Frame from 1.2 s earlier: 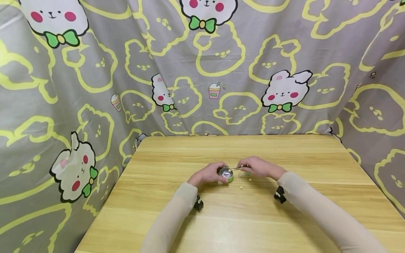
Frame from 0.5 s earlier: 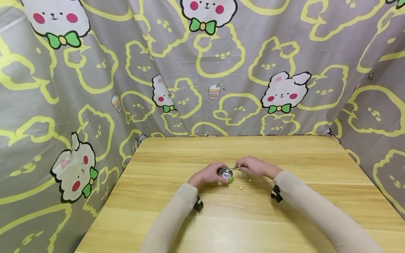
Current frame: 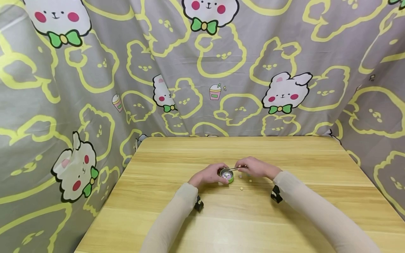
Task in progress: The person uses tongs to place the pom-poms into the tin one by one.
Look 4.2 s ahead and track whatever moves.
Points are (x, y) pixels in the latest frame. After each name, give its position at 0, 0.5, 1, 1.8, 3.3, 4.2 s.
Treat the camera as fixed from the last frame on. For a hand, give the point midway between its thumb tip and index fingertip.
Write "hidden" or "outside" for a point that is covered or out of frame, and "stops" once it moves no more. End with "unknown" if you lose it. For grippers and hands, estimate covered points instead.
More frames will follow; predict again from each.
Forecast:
metal tweezers: (237, 169) (238, 167) (243, 169) (251, 177) (252, 185) (251, 185)
right hand: (237, 170) (238, 170) (244, 171) (251, 179) (253, 188) (252, 189)

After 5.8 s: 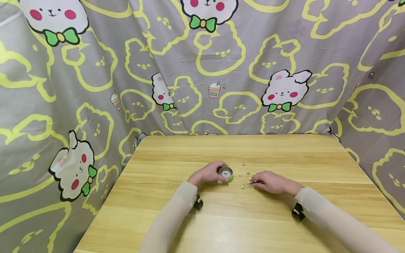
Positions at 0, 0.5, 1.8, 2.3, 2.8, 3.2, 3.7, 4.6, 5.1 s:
metal tweezers: (252, 183) (252, 181) (246, 169) (241, 167) (239, 167) (237, 168) (236, 168) (236, 168) (239, 167)
yellow pom-pom: (243, 186) (243, 184) (236, 170) (231, 168) (228, 169) (227, 171) (226, 171) (226, 173) hidden
right hand: (253, 187) (254, 184) (246, 171) (241, 169) stops

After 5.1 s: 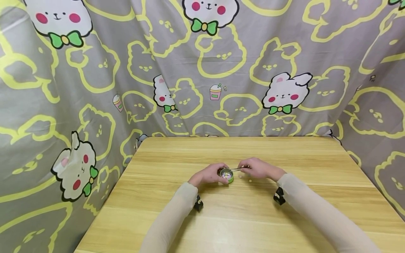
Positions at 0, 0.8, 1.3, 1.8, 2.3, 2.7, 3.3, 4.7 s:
metal tweezers: (240, 169) (247, 168) (255, 169) (258, 171) (261, 175) (261, 177) stops
right hand: (240, 171) (246, 170) (255, 172) (259, 174) (262, 178) (262, 181) stops

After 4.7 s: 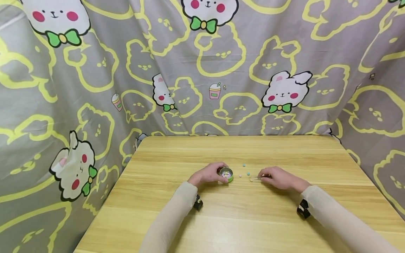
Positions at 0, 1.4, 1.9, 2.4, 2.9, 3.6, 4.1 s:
metal tweezers: (261, 178) (261, 178) (260, 174) (258, 170) (255, 167) (248, 165) (244, 165)
yellow pom-pom: (251, 180) (252, 179) (250, 175) (248, 171) (245, 168) (238, 167) (234, 166)
right hand: (261, 180) (263, 180) (261, 176) (260, 172) (256, 169) (249, 167) (244, 167)

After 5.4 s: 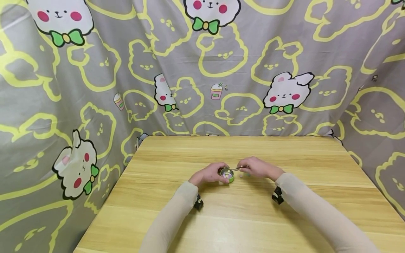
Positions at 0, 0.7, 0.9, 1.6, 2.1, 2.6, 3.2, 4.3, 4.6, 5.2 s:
metal tweezers: (239, 169) (237, 169) (237, 169) (237, 168) (248, 164) (256, 167) (258, 171) stops
right hand: (238, 171) (238, 172) (237, 172) (238, 171) (249, 167) (256, 169) (259, 174) stops

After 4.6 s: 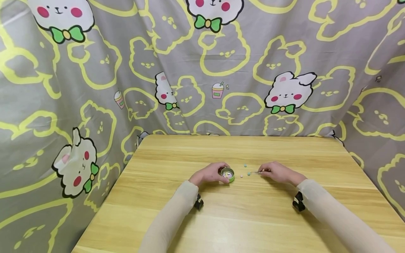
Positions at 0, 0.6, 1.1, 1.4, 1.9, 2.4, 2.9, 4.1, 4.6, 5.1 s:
metal tweezers: (259, 172) (260, 171) (261, 169) (259, 168) (256, 167) (249, 166) (242, 167) (237, 170) (238, 167) (244, 163)
mint green pom-pom: (249, 174) (250, 171) (250, 169) (249, 169) (246, 167) (238, 167) (232, 169) (228, 172) hidden hidden
right hand: (261, 175) (262, 172) (263, 171) (262, 170) (257, 169) (249, 167) (243, 170) (238, 172) (239, 170) (243, 164)

